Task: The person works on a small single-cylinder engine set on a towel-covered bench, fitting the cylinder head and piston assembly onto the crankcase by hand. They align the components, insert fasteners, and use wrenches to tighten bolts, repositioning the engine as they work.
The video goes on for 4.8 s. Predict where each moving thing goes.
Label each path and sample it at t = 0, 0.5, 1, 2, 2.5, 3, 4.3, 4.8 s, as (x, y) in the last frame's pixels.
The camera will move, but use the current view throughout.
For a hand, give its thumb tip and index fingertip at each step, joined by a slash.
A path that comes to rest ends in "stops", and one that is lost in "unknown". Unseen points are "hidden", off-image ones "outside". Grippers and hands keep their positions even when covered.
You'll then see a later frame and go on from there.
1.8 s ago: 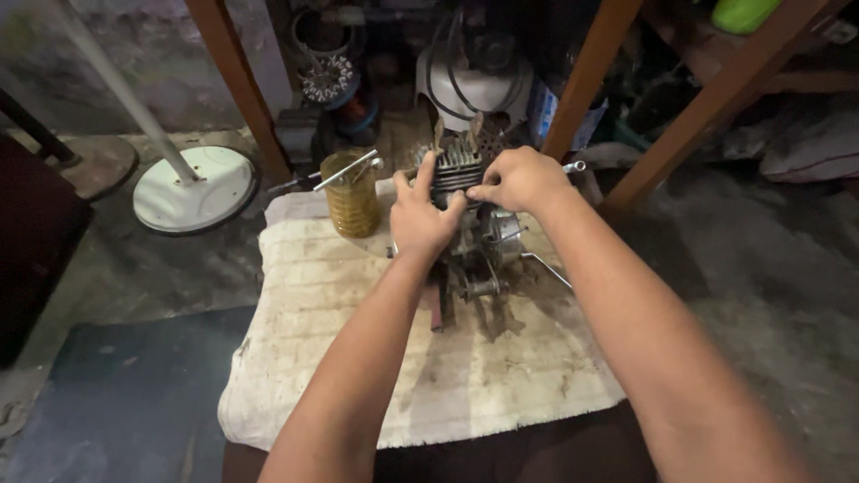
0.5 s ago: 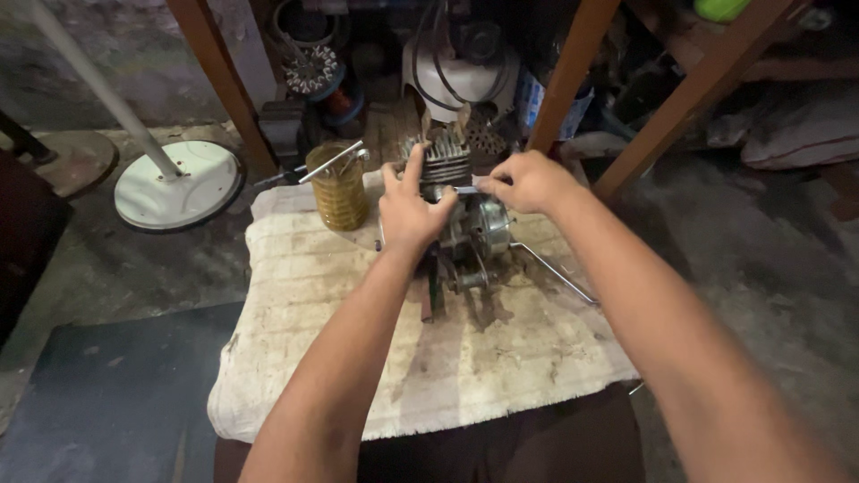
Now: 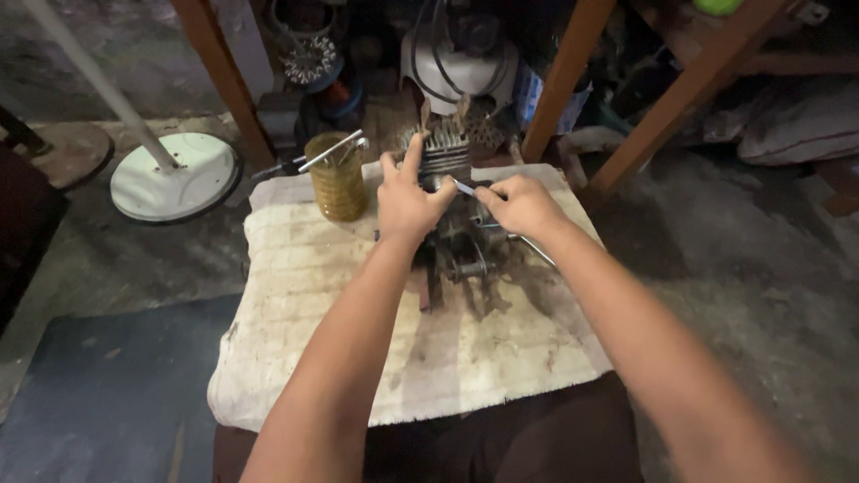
silver ring wrench: (505, 211) (507, 169) (502, 156) (508, 200) (487, 210) (522, 165) (498, 141) (503, 151)
left hand: (451, 180)/(417, 131) (435, 188)/(422, 135) (441, 190)/(423, 138) (442, 184)/(423, 136) (439, 167)/(415, 127) (439, 182)/(421, 134) (457, 189)/(420, 133) (450, 201)/(421, 135)
right hand: (478, 194)/(488, 204) (478, 177)/(492, 167) (476, 170)/(483, 161) (481, 195)/(492, 194) (467, 190)/(476, 208) (478, 175)/(486, 173) (458, 175)/(474, 157) (460, 179)/(477, 164)

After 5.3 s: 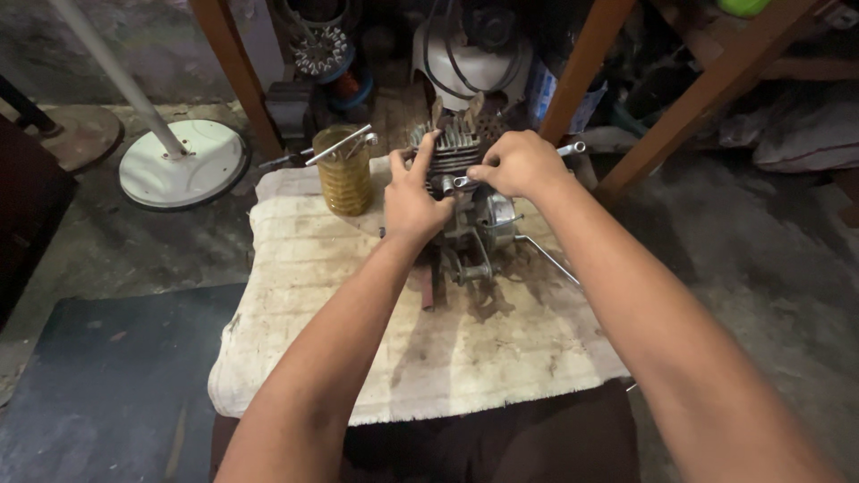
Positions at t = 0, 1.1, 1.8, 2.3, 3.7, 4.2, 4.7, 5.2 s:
small single-cylinder engine: (462, 205) (460, 205) (444, 201) (447, 197) (446, 206) stops
silver ring wrench: (519, 165) (490, 190) (448, 191) (410, 187) (390, 201) (383, 200) (369, 173) (406, 133)
left hand: (456, 196)/(432, 128) (438, 194)/(431, 129) (454, 194)/(440, 155) (432, 162)/(424, 147) (415, 191)/(407, 211) (414, 192)/(401, 213) (410, 189)/(397, 189) (419, 170)/(409, 160)
right hand: (471, 176)/(486, 169) (484, 147)/(476, 154) (465, 148)/(461, 150) (469, 181)/(480, 158) (467, 217)/(483, 176) (471, 224)/(489, 177) (471, 229)/(490, 181) (468, 229)/(486, 186)

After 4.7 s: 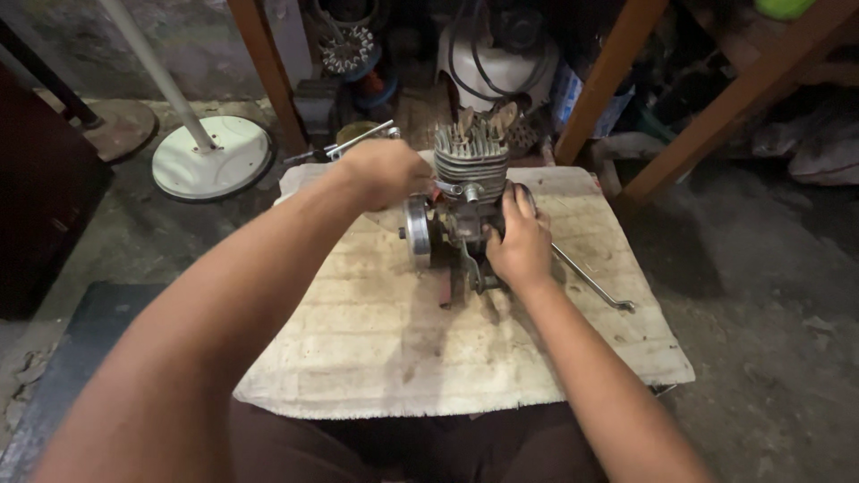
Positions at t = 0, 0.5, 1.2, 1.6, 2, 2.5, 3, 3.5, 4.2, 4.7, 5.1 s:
silver ring wrench: (389, 170) (428, 132) (386, 206) (402, 212) (409, 205) (404, 200) (389, 179) (401, 148) (397, 213) (417, 211) (414, 213)
left hand: (429, 188)/(417, 187) (438, 169)/(429, 159) (419, 183)/(412, 189) (427, 192)/(424, 196) (430, 182)/(431, 191) (432, 185)/(419, 200) (420, 186)/(410, 192) (413, 186)/(419, 179) (422, 190)/(415, 211) (440, 185)/(431, 211) (439, 189)/(431, 213)
right hand: (489, 230)/(509, 183) (485, 230)/(506, 187) (486, 220)/(505, 173) (486, 209)/(503, 166) (484, 206)/(502, 165) (489, 217)/(507, 175) (490, 227)/(510, 178) (491, 230)/(509, 189) (488, 219)/(501, 178) (486, 208)/(502, 167) (485, 211)/(501, 169)

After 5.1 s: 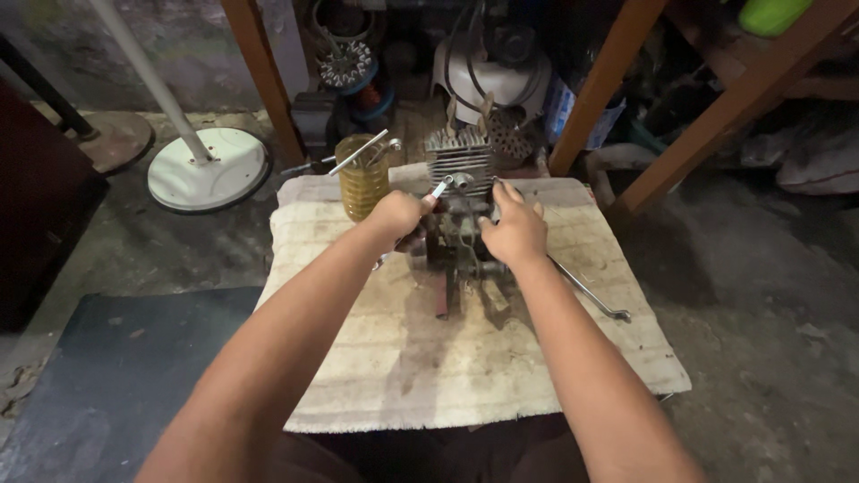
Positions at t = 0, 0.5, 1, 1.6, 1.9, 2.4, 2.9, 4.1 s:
silver ring wrench: (411, 224) (409, 234) (408, 230) (395, 218) (390, 214) (395, 220) (507, 231) (625, 203)
left hand: (436, 199)/(428, 223) (435, 212)/(427, 236) (434, 219)/(419, 234) (420, 218)/(406, 225) (415, 221)/(401, 221) (422, 217)/(408, 225) (515, 242)/(519, 230) (443, 215)/(421, 164)
right hand: (481, 221)/(497, 180) (480, 231)/(510, 187) (484, 257)/(511, 191) (488, 261)/(505, 193) (490, 265)/(510, 202) (489, 250)/(503, 188) (490, 234)/(498, 195) (579, 203)/(563, 215)

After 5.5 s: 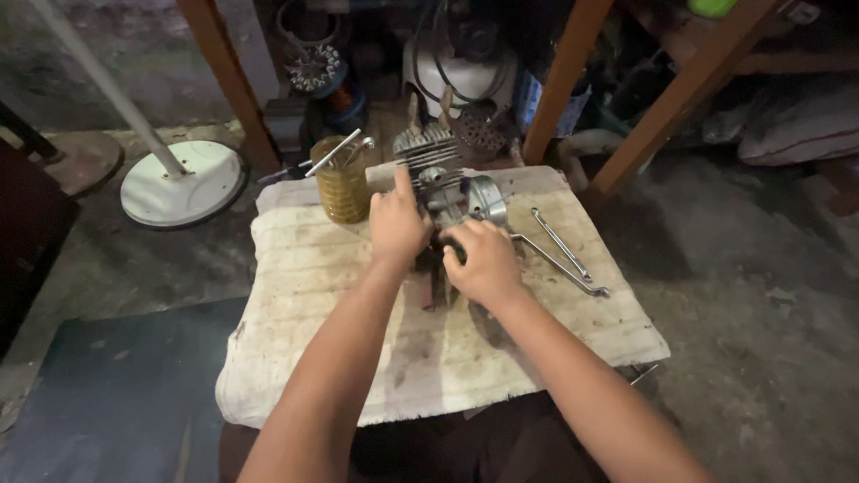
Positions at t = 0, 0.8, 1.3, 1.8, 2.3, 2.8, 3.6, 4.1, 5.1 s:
left hand: (420, 210)/(400, 167) (414, 205)/(382, 184) (404, 203)/(393, 194) (403, 213)/(401, 198) (409, 205)/(402, 195) (406, 215)/(399, 190) (433, 197)/(407, 190) (485, 214)/(472, 190) (469, 255)/(470, 235)
right hand: (448, 252)/(448, 236) (530, 180)/(532, 165) (480, 177)/(478, 173) (488, 196)/(483, 184) (493, 219)/(488, 203) (476, 174)/(481, 182) (482, 186)/(481, 179) (479, 174)/(477, 175) (475, 181)/(479, 183)

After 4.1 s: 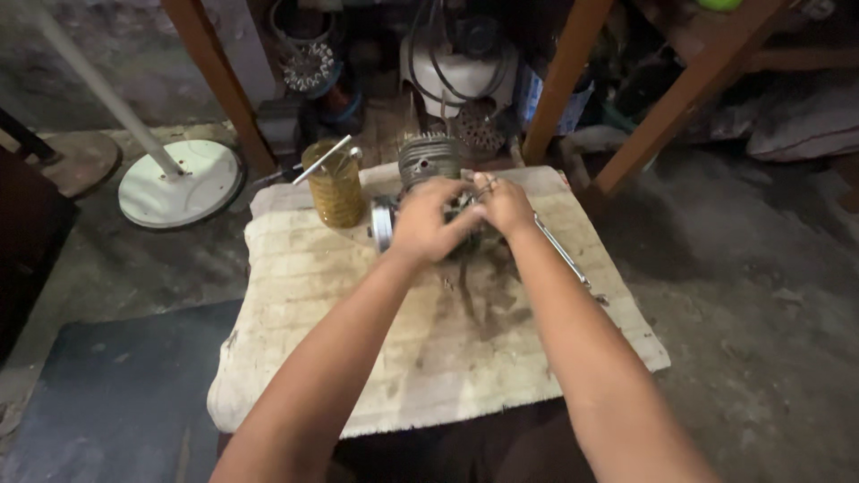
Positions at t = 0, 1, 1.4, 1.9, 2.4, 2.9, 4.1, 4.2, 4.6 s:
left hand: (482, 219)/(469, 193) (466, 260)/(467, 240) (397, 223)/(386, 199) (382, 265)/(381, 192) (382, 225)/(380, 184) (393, 250)/(377, 183) (395, 247)/(373, 198) (392, 247)/(372, 199) (393, 240)/(368, 198)
right hand: (477, 175)/(476, 176) (473, 184)/(478, 185) (478, 199)/(485, 197) (486, 198)/(482, 188) (485, 192)/(489, 196) (480, 169)/(486, 181) (483, 179)/(480, 180) (482, 189)/(478, 184) (477, 189)/(477, 186)

